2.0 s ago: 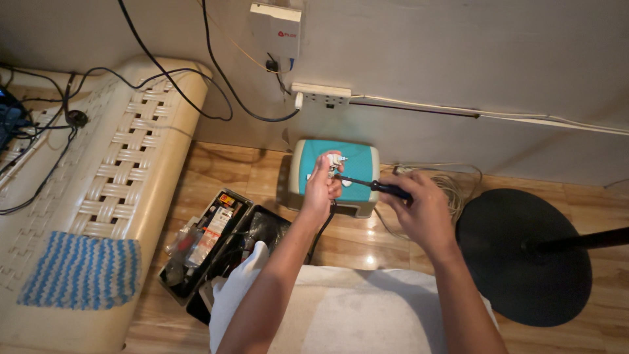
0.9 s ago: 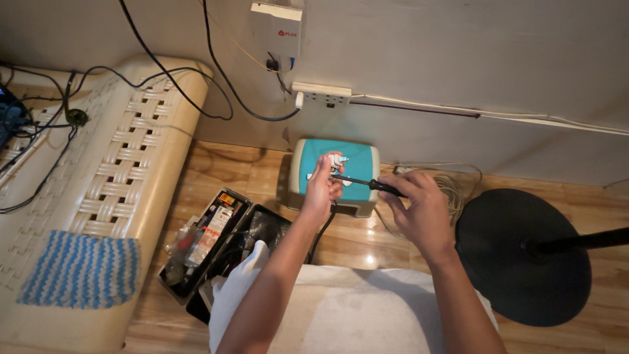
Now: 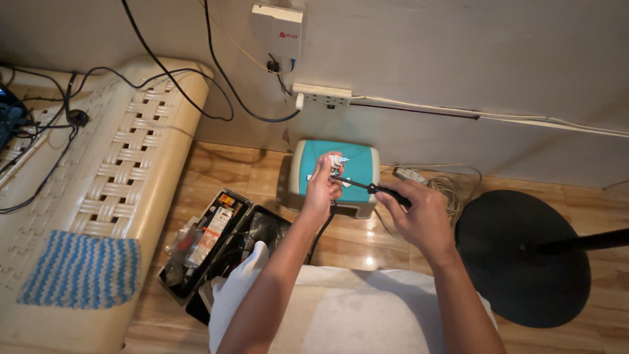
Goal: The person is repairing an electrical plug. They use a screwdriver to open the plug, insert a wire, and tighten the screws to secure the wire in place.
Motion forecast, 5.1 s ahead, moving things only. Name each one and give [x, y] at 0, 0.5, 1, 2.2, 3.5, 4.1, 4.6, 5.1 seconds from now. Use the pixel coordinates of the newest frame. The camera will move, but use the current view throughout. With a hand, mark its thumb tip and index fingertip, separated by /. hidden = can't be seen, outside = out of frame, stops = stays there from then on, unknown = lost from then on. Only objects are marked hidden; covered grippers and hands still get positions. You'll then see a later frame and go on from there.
black screwdriver: [372, 189] [374, 193] [373, 192] [375, 188] [385, 185] [385, 189] [386, 185] [368, 163]
open white plug body: [335, 170] [340, 170] [337, 169] [335, 171] [340, 180] stops
black power cord: [323, 227] [325, 227] [325, 228] [325, 228] [330, 233] [331, 233] [331, 233] [344, 236]
left hand: [325, 157]/[339, 155] [329, 159]/[343, 157] [325, 159]/[339, 155] [326, 160]/[339, 156] [333, 169]/[345, 174] [335, 167]/[346, 177] [335, 169]/[348, 178] [332, 174]/[346, 174]
right hand: [377, 195]/[380, 181] [378, 195]/[380, 190] [385, 189]/[388, 189] [380, 198]/[380, 181] [394, 195]/[394, 177] [392, 197]/[394, 177] [400, 192]/[404, 180] [376, 149]/[379, 128]

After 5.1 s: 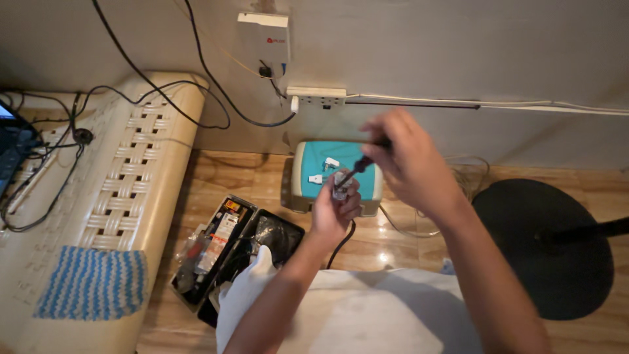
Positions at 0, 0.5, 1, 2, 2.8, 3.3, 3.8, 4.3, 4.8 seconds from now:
black screwdriver: [362, 164] [347, 166] [345, 165] [354, 168] [353, 169] [352, 170] [364, 191] [356, 197] [357, 196]
left hand: [332, 176]/[345, 176] [327, 177]/[340, 177] [323, 178]/[339, 175] [323, 175]/[339, 173] [323, 176]/[340, 175] [322, 175]/[340, 174] [319, 172]/[336, 170] [327, 175]/[344, 171] [331, 176]/[347, 174]
right hand: [368, 150]/[369, 130] [347, 147]/[359, 138] [349, 158]/[353, 145] [355, 159]/[362, 145] [361, 163]/[354, 155] [357, 170]/[353, 142] [352, 196]/[351, 182] [351, 205]/[345, 190] [353, 201]/[349, 190]

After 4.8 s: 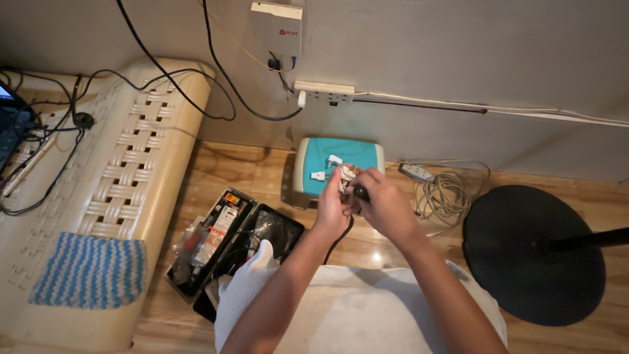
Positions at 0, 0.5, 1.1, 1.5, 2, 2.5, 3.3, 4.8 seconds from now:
black screwdriver: [362, 193] [365, 191] [362, 195] [363, 193] [361, 197] [365, 199] [363, 196] [359, 179]
black power cord: [345, 232] [343, 234] [341, 234] [342, 233] [341, 233] [342, 234] [341, 233] [334, 216]
left hand: [334, 171]/[351, 170] [336, 168]/[352, 172] [336, 169]/[351, 172] [335, 169]/[349, 173] [337, 168]/[350, 170] [339, 170]/[355, 174] [340, 169]/[353, 172] [329, 153]/[344, 159]
right hand: [357, 198]/[354, 186] [355, 196]/[353, 184] [361, 201]/[352, 186] [353, 193]/[352, 184] [354, 206]/[352, 189] [355, 206]/[353, 188] [352, 200]/[355, 187] [348, 186]/[347, 170]

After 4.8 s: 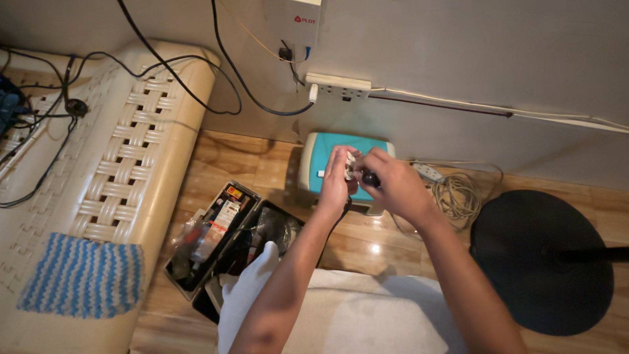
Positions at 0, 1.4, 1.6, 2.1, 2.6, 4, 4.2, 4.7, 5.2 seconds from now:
black screwdriver: [371, 180] [374, 179] [375, 178] [378, 212] [399, 217] [375, 162] [376, 168] stops
open white plug body: [350, 165] [337, 159] [338, 161] [339, 163] [339, 177] [337, 172] [337, 171] [347, 179] [344, 176]
black power cord: [341, 216] [325, 237] [326, 233] [335, 228] [342, 234] [341, 209] [341, 212] [346, 224] [354, 226]
left hand: [338, 149]/[354, 156] [324, 145]/[343, 147] [324, 144]/[343, 148] [326, 148]/[345, 149] [335, 156]/[347, 152] [360, 168]/[355, 172] [359, 168]/[354, 170] [370, 178]/[368, 178] [368, 174]/[366, 172]
right hand: [359, 186]/[359, 170] [367, 185]/[372, 184] [367, 183]/[372, 182] [350, 205]/[349, 202] [378, 192]/[366, 193] [378, 187]/[366, 170] [375, 179]/[365, 163] [372, 186]/[369, 175] [375, 186]/[376, 183]

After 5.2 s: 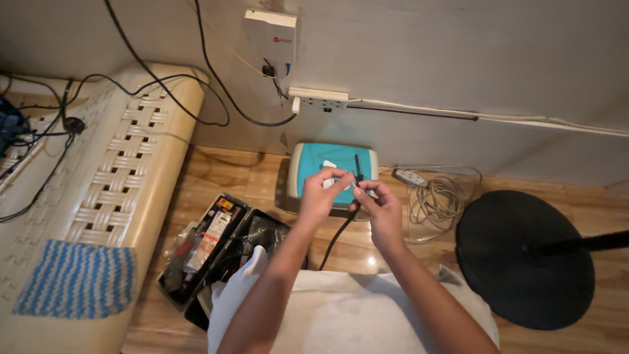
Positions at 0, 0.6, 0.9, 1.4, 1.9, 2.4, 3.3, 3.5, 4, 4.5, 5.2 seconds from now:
open white plug body: [328, 183] [328, 183] [325, 185] [324, 187] [322, 189] [319, 192] [311, 187] [322, 189] [339, 192] [342, 197] [338, 187]
black power cord: [340, 230] [343, 234] [343, 235] [346, 238] [368, 240] [372, 241] [362, 238] [353, 239] [356, 240] [364, 238] [367, 237]
left hand: [350, 180]/[349, 178] [350, 179]/[348, 179] [323, 164]/[333, 157] [347, 181]/[348, 178] [353, 197]/[351, 191] [343, 191]/[342, 186] [299, 160]/[319, 159] [303, 162]/[324, 165] [328, 179]/[355, 177] [357, 213]/[361, 180] [343, 198]/[352, 176]
right hand: [359, 192]/[360, 188] [364, 188]/[361, 189] [362, 191]/[359, 192] [368, 192]/[364, 194] [361, 195]/[363, 196] [361, 193]/[363, 194] [362, 191]/[362, 188] [346, 207]/[349, 197] [345, 208]/[348, 196] [361, 198]/[363, 190] [358, 201]/[359, 190]

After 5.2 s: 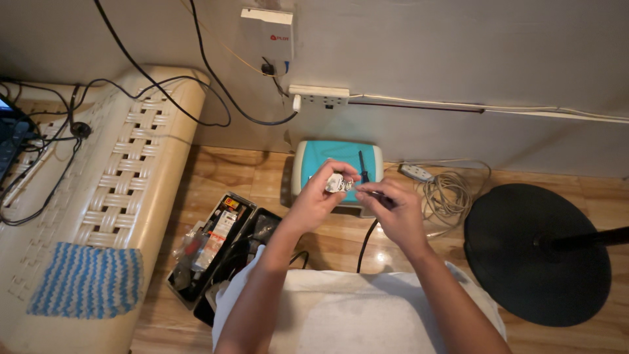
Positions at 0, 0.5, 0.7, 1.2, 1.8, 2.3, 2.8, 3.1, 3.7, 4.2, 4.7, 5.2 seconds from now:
open white plug body: [338, 184] [335, 183] [336, 182] [342, 186] [347, 193] [347, 194] [348, 193] [348, 194] [333, 197] [333, 207] [330, 198] [333, 199]
black power cord: [369, 234] [371, 234] [373, 233] [376, 235] [381, 238] [385, 239] [383, 239] [380, 238] [375, 233] stops
left hand: [343, 194]/[352, 173] [344, 194]/[346, 175] [343, 196]/[344, 174] [345, 199]/[351, 177] [350, 203]/[351, 172] [349, 206]/[353, 172] [349, 207]/[352, 173] [350, 206]/[352, 174] [354, 196]/[351, 190] [348, 198]/[348, 199] [353, 195]/[351, 187] [350, 194]/[347, 191]
right hand: [359, 197]/[359, 186] [378, 187]/[374, 174] [375, 187]/[375, 185] [366, 194]/[380, 177] [363, 197]/[383, 184] [362, 199]/[382, 185] [363, 198]/[383, 188] [365, 196]/[387, 190] [370, 194]/[389, 184] [364, 200]/[364, 194] [369, 196]/[369, 191] [365, 198]/[367, 190]

